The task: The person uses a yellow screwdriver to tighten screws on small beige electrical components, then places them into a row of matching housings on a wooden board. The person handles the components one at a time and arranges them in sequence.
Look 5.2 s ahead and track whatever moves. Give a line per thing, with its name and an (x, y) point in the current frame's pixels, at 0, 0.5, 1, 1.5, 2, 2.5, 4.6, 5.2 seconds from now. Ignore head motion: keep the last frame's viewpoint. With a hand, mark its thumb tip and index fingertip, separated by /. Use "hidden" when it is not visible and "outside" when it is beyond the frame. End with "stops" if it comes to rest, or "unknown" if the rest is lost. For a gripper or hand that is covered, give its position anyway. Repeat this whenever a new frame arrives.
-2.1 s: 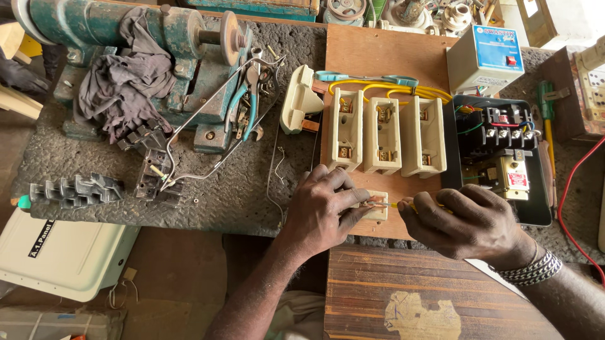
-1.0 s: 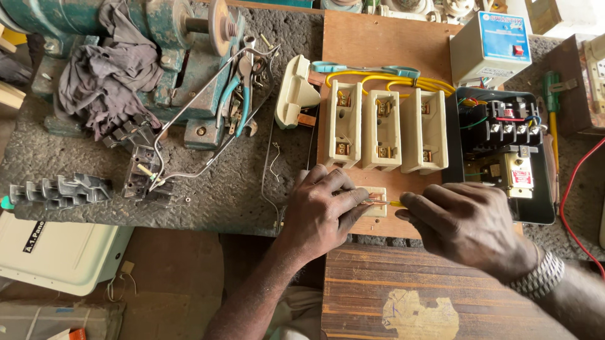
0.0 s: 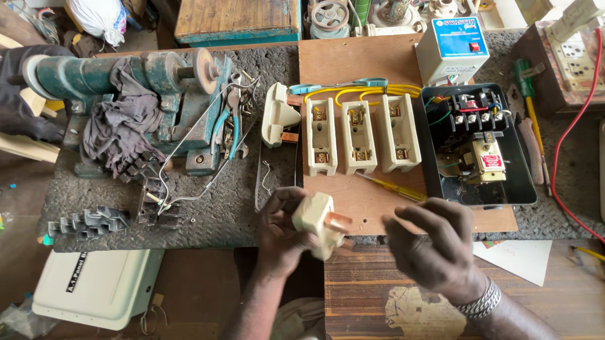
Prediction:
beige ceramic fuse carrier: (320, 225) (330, 229) (326, 228) (313, 215) (250, 173) (237, 159) hidden (242, 158)
left hand: (313, 236)/(307, 194) (295, 208)/(319, 183) (292, 186)/(325, 173) (284, 179)/(315, 170) (215, 144)/(229, 136) (221, 129)/(216, 125) (304, 185)/(300, 179) unknown
right hand: (384, 225)/(385, 212) (363, 239)/(350, 201) (368, 233)/(352, 230) (369, 244)/(357, 235) (431, 212)/(427, 209) outside outside outside

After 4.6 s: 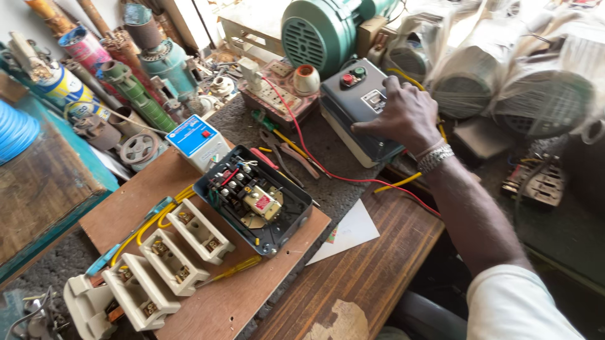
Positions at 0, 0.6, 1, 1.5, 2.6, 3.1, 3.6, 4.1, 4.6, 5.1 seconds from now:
beige ceramic fuse carrier: hidden hidden hidden (311, 114) outside outside outside outside outside (200, 336)
right hand: (355, 131)/(390, 94) (366, 38)/(388, 29) (382, 13)/(398, 15) (319, 69)/(319, 71) (157, 302)/(157, 303) outside (237, 315)/(235, 315) outside (197, 314)/(193, 310) (203, 310)/(197, 304)

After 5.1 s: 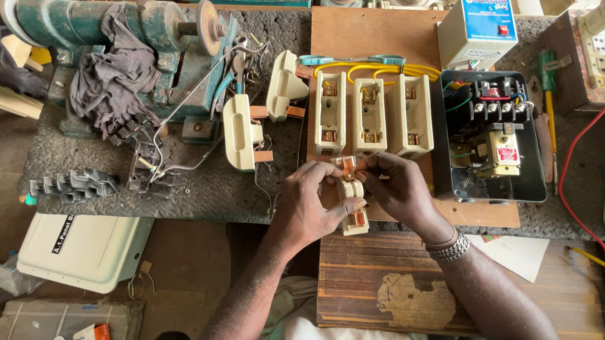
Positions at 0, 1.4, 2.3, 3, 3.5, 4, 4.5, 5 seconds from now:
yellow screwdriver: (402, 175) (402, 175) (402, 175) (402, 175) (402, 175) (459, 187) (439, 211) (423, 206)
beige ceramic fuse carrier: (351, 195) (351, 204) (354, 193) (355, 197) (356, 198) (357, 201) (366, 197) (365, 199)
left hand: (362, 205)/(339, 178) (367, 205)/(339, 170) (367, 208)/(356, 172) (359, 210)/(355, 183) (358, 213)/(361, 182) (350, 196)/(366, 184) (362, 206)/(366, 188) (352, 200)/(369, 190)
right hand: (360, 178)/(358, 169) (338, 169)/(343, 161) (374, 200)/(367, 177) (379, 212)/(378, 186) (418, 180)/(404, 163) (468, 195)/(471, 179) (439, 221)/(448, 212) (421, 217)/(428, 211)

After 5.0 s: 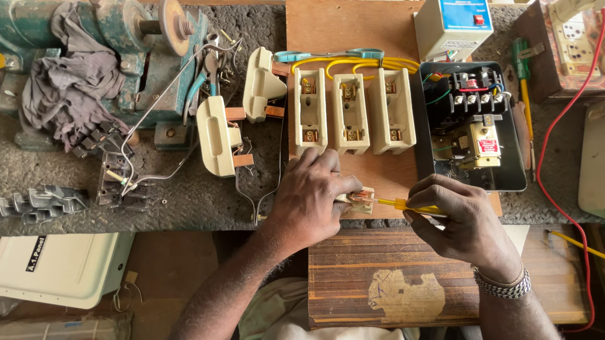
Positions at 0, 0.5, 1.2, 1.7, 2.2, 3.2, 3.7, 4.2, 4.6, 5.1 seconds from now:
yellow screwdriver: (408, 205) (402, 201) (388, 192) (383, 192) (384, 194) (400, 203) (382, 182) (342, 152) (355, 136) (357, 180)
beige ceramic fuse carrier: (351, 199) (351, 199) (351, 198) (350, 198) (351, 197) (345, 197) (329, 198) stops
left hand: (338, 201)/(354, 190) (340, 201)/(356, 191) (336, 200)/(355, 189) (335, 198)/(355, 188) (339, 200)/(354, 189) (333, 198)/(344, 155) (344, 210)/(315, 157) (345, 212)/(321, 158) (340, 205)/(329, 175) (338, 207)/(326, 179)
right hand: (407, 215)/(414, 208) (408, 211)/(414, 206) (409, 200)/(407, 187) (400, 199)/(405, 187) (392, 204)/(404, 192) (389, 206)/(396, 186) (356, 193)/(358, 165) (323, 160)/(325, 153) (336, 146)/(338, 138) (355, 186)/(352, 175)

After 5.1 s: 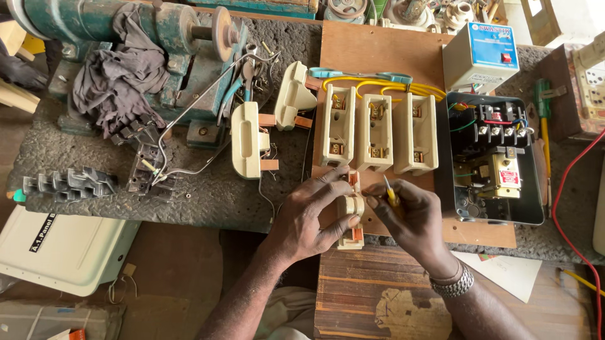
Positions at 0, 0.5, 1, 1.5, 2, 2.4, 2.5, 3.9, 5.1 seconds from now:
yellow screwdriver: (391, 194) (385, 189) (372, 192) (357, 160) (387, 163) (395, 168) (397, 170) (407, 207) (399, 208)
beige ceramic fuse carrier: (351, 208) (352, 208) (351, 209) (344, 209) (358, 200) (358, 201) (358, 201) (367, 203) (366, 203)
left hand: (359, 220)/(350, 192) (358, 219)/(347, 192) (360, 219)/(346, 191) (348, 210)/(348, 191) (362, 217)/(359, 177) (353, 211)/(361, 193) (352, 210)/(361, 194) (372, 185)/(363, 186) (370, 186)/(362, 184)
right hand: (375, 202)/(373, 191) (370, 197)/(372, 186) (364, 195)/(363, 191) (358, 166)/(358, 160) (378, 175)/(381, 171) (376, 180)/(381, 176) (378, 181)/(386, 176) (410, 220)/(400, 206) (407, 218)/(408, 201)

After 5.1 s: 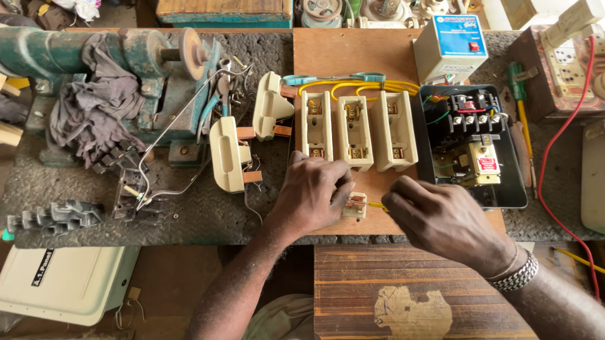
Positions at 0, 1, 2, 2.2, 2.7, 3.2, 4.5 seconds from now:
yellow screwdriver: (383, 206) (378, 202) (382, 206) (382, 206) (381, 207) (378, 208) outside
beige ceramic fuse carrier: (351, 205) (351, 204) (351, 207) (352, 207) (352, 208) (352, 206) (334, 203)
left hand: (353, 188)/(345, 186) (354, 186)/(344, 188) (353, 190)/(344, 189) (353, 189)/(344, 189) (354, 190)/(345, 189) (354, 188)/(344, 188) (331, 215)/(319, 172)
right hand: (392, 216)/(391, 199) (397, 201)/(383, 198) (403, 219)/(385, 204) (403, 219)/(384, 205) (403, 221)/(382, 206) (393, 212)/(382, 204) outside

